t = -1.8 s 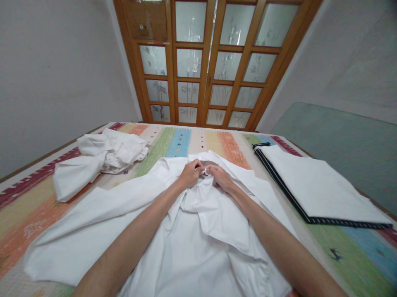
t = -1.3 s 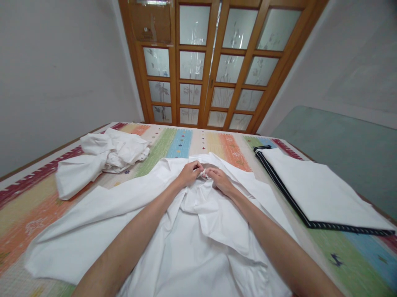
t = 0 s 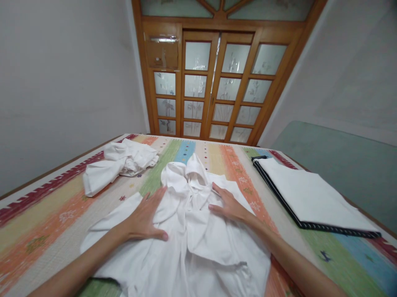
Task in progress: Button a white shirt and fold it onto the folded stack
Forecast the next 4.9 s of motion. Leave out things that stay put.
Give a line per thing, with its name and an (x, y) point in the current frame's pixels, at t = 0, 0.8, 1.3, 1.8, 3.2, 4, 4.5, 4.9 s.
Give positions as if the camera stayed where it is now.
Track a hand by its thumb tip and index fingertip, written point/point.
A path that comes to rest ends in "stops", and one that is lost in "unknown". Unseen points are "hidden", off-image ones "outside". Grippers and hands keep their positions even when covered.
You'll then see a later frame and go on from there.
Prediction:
white button-up shirt: (186, 231) (113, 130) (111, 165) (103, 165) stops
white button-up shirt: (308, 196) (308, 196) (311, 192) (301, 188) (218, 232) (209, 185) (204, 197) (204, 195)
left hand: (167, 233)/(165, 188) (89, 125)/(59, 117) (128, 169)/(125, 158) (128, 187)/(132, 176) (190, 204)/(192, 196) (152, 185)/(157, 190) (168, 211)/(172, 202) unknown
right hand: (209, 206)/(210, 183) (257, 195)/(252, 184) (283, 196)/(283, 196) (300, 176)/(299, 176) (209, 192)/(214, 198) (259, 197)/(259, 201) (242, 233)/(237, 221) (249, 227)/(251, 224)

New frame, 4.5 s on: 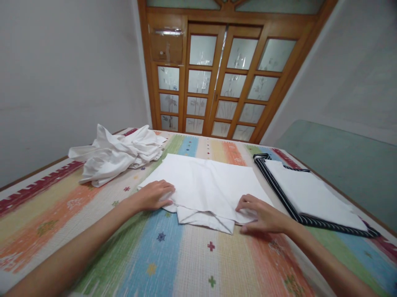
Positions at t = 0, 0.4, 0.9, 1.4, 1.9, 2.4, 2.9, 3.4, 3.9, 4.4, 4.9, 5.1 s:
right hand: (243, 225)/(238, 214) (250, 220)/(252, 218) (255, 208)/(256, 217) (247, 150)/(244, 149) (215, 186)/(214, 179) (231, 144)/(230, 139) (214, 167)/(214, 169) (200, 195)/(201, 195) (231, 169)/(233, 171) (200, 211)/(205, 212) (203, 217)/(207, 215) (206, 216)/(208, 216)

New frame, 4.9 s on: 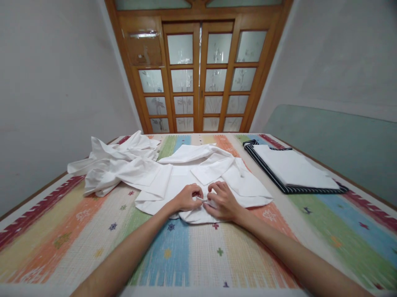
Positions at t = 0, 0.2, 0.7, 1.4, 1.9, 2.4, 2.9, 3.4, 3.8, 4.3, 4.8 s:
left hand: (199, 202)/(202, 201) (199, 202)/(200, 202) (199, 202)/(198, 201) (203, 198)/(202, 200) (202, 194)/(202, 197) (201, 195)/(202, 196) (202, 190)/(203, 193) (200, 192)/(201, 194) (196, 192)/(194, 194) (196, 196)/(192, 197) (194, 193)/(197, 193)
right hand: (205, 204)/(208, 201) (207, 202)/(209, 202) (209, 203)/(209, 202) (208, 199)/(209, 202) (210, 199)/(209, 204) (206, 197)/(206, 201) (204, 193)/(205, 197) (206, 197)/(205, 200) (207, 191)/(208, 193) (222, 165)/(221, 165) (224, 164)/(223, 161)

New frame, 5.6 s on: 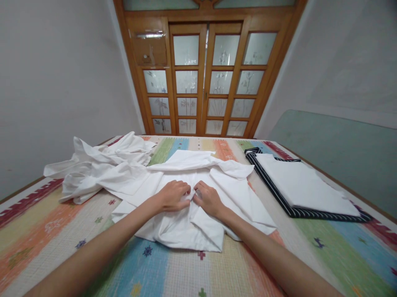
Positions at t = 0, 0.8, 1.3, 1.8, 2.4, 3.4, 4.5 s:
left hand: (187, 200)/(187, 197) (193, 193)/(188, 196) (192, 191)/(191, 192) (192, 190)/(192, 192) (192, 190)/(192, 192) (194, 190)/(192, 193) (178, 189)/(174, 194)
right hand: (196, 195)/(193, 193) (195, 192)/(194, 194) (196, 192)/(194, 192) (196, 192)/(194, 194) (195, 192)/(196, 194) (193, 194)/(195, 195) (201, 184)/(199, 181)

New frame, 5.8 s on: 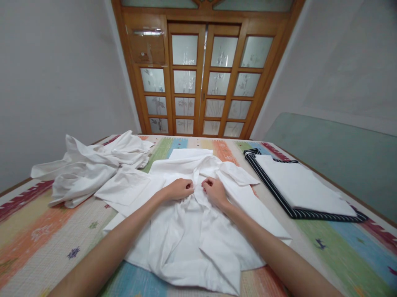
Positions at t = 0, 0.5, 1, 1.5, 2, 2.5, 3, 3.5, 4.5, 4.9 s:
left hand: (192, 191)/(190, 194) (193, 193)/(190, 193) (194, 197)/(191, 194) (193, 193)/(187, 195) (196, 186)/(194, 192) stops
right hand: (205, 184)/(202, 187) (196, 194)/(193, 190) (197, 191)/(193, 191) (198, 191)/(197, 193) (198, 188)/(196, 191) stops

